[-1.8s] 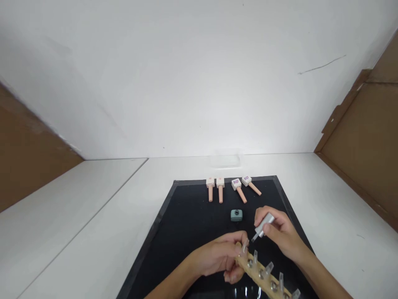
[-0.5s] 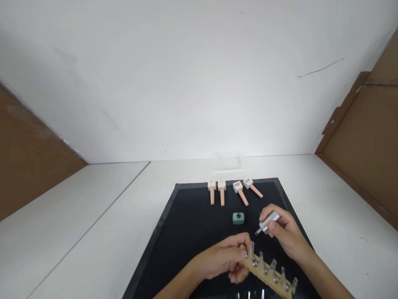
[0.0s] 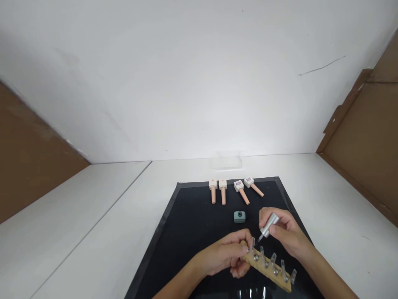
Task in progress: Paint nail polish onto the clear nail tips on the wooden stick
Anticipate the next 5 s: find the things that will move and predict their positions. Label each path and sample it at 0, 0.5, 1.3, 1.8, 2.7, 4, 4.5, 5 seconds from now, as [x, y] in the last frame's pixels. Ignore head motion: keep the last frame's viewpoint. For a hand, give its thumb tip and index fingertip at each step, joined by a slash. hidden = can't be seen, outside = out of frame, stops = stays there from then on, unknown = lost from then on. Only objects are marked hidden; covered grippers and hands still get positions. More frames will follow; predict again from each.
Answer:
silver nail polish brush cap: [269, 225] [268, 224] [267, 222] [269, 225] [275, 220] [264, 237] stops
left hand: [250, 250]/[249, 248] [250, 250]/[249, 248] [251, 252]/[250, 249] [250, 253]/[250, 251] [251, 257]/[249, 252] stops
right hand: [267, 228]/[261, 231] [263, 226]/[259, 229] [262, 224]/[259, 229] [268, 225]/[261, 229] [278, 221]/[271, 230] [261, 238]/[261, 241] stops

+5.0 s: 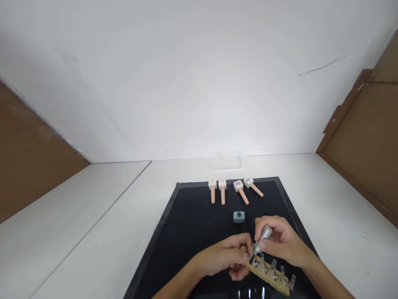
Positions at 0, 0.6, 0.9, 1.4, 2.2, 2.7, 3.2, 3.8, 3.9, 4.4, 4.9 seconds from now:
wooden stick with clear nail tips: [266, 272] [265, 272] [265, 274] [253, 231] [247, 218] [245, 221] [248, 217] [241, 208] [240, 208] [245, 211] [250, 218]
silver nail polish brush cap: [262, 240] [262, 237] [263, 227] [286, 197] [269, 200] [266, 200] [290, 202] [262, 246] [267, 247] [271, 246] [291, 196]
left hand: [251, 260]/[250, 254] [250, 261]/[249, 253] [251, 262]/[248, 256] [236, 228]/[234, 230] [228, 218]/[226, 223] [225, 216]/[222, 226] [235, 223]/[233, 230] [235, 230]/[236, 235] [235, 231]/[237, 235] [236, 231]/[237, 237] [235, 228]/[233, 235]
right hand: [257, 241]/[258, 245] [256, 239]/[257, 241] [253, 225]/[259, 230] [285, 197]/[281, 195] [266, 203]/[263, 196] [264, 206]/[260, 199] [284, 205]/[281, 196] [263, 254]/[250, 255] [266, 254]/[254, 258] [267, 249]/[259, 257] [288, 198]/[285, 192]

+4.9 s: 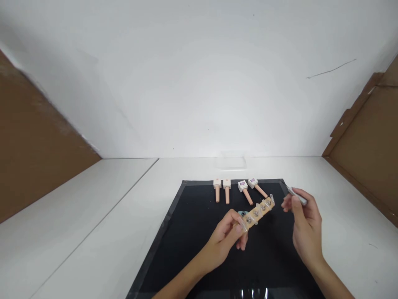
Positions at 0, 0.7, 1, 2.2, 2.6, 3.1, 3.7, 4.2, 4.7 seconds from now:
wooden stick with clear nail tips: [256, 214] [258, 218] [256, 227] [227, 226] [227, 226] [229, 227] [232, 222] stops
silver nail polish brush cap: [297, 196] [277, 195] [273, 196] [287, 216] [282, 220] [277, 223] [275, 221] [279, 221] [278, 226]
left hand: [242, 223]/[239, 230] [239, 217]/[257, 223] [244, 230]/[262, 236] [248, 253]/[244, 240] [252, 246]/[251, 241] [255, 235]/[251, 236] [257, 232]/[253, 233] [253, 227]/[249, 236] [255, 233]/[249, 239]
right hand: [293, 197]/[290, 192] [277, 196]/[272, 190] [275, 197]/[270, 192] [286, 212]/[279, 215] [279, 222]/[275, 222] [275, 225]/[271, 226] [269, 222]/[268, 225] [275, 223]/[272, 223] [276, 231]/[270, 230]

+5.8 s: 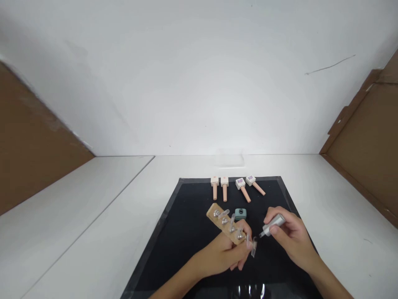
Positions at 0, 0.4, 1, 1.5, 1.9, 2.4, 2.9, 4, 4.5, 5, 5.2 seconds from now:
wooden stick with clear nail tips: [229, 228] [232, 231] [232, 231] [232, 231] [232, 231] [231, 231] [229, 230] [225, 222] [227, 222] stops
silver nail polish brush cap: [273, 224] [272, 229] [269, 228] [267, 234] [268, 228] [270, 220] [267, 223] [271, 220] [267, 221] stops
left hand: [255, 240]/[246, 244] [257, 245]/[247, 245] [258, 246]/[248, 247] [259, 245]/[248, 246] [258, 246]/[248, 247] [255, 246]/[247, 247] [254, 243]/[246, 246] [245, 237]/[241, 241] stops
right hand: [267, 226]/[264, 231] [264, 231]/[263, 235] [259, 232]/[261, 237] [258, 235]/[260, 239] [258, 225]/[262, 231] [261, 219]/[264, 226] [261, 220]/[263, 226] [264, 219]/[260, 221] [261, 222]/[257, 223] stops

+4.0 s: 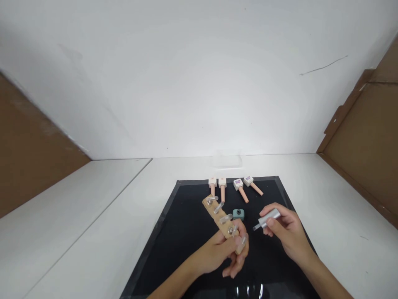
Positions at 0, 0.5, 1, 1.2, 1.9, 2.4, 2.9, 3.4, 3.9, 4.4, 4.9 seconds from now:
wooden stick with clear nail tips: [223, 222] [225, 222] [225, 222] [226, 222] [229, 227] [228, 224] [229, 222] [229, 223] [232, 227] stops
silver nail polish brush cap: [269, 218] [265, 220] [266, 224] [265, 221] [267, 220] [266, 231] [264, 231] [268, 230] [264, 235] [269, 224] [270, 228]
left hand: [243, 236]/[239, 241] [241, 234]/[238, 240] [241, 235]/[238, 241] [242, 237]/[239, 242] [245, 248]/[242, 249] [245, 242]/[242, 245] [247, 241]/[243, 243] [246, 242]/[244, 244] [250, 247]/[247, 247] stops
right hand: [262, 217]/[258, 220] [259, 221]/[256, 222] [261, 224]/[256, 226] [260, 222]/[256, 224] [262, 219]/[259, 225] [264, 233]/[256, 232] [262, 234]/[256, 234] [265, 231]/[258, 234] [259, 231]/[258, 238] [262, 222]/[262, 232] [266, 226]/[261, 232]

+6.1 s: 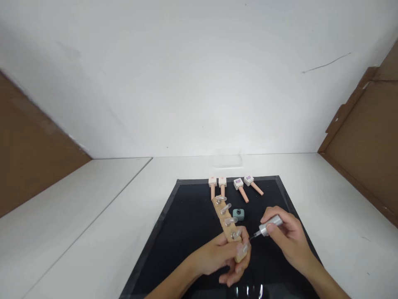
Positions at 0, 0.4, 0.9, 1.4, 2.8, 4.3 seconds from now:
silver nail polish brush cap: [269, 226] [269, 231] [268, 235] [263, 237] [266, 239] [267, 234]
left hand: [246, 244]/[241, 247] [244, 240]/[241, 243] [242, 233]/[240, 239] [242, 232]/[241, 240] [242, 236]/[241, 241] [248, 247]/[246, 247]
right hand: [265, 224]/[261, 230] [270, 236]/[262, 236] [263, 239]/[259, 238] [255, 243]/[254, 244] [262, 247]/[255, 245] [263, 238]/[260, 243]

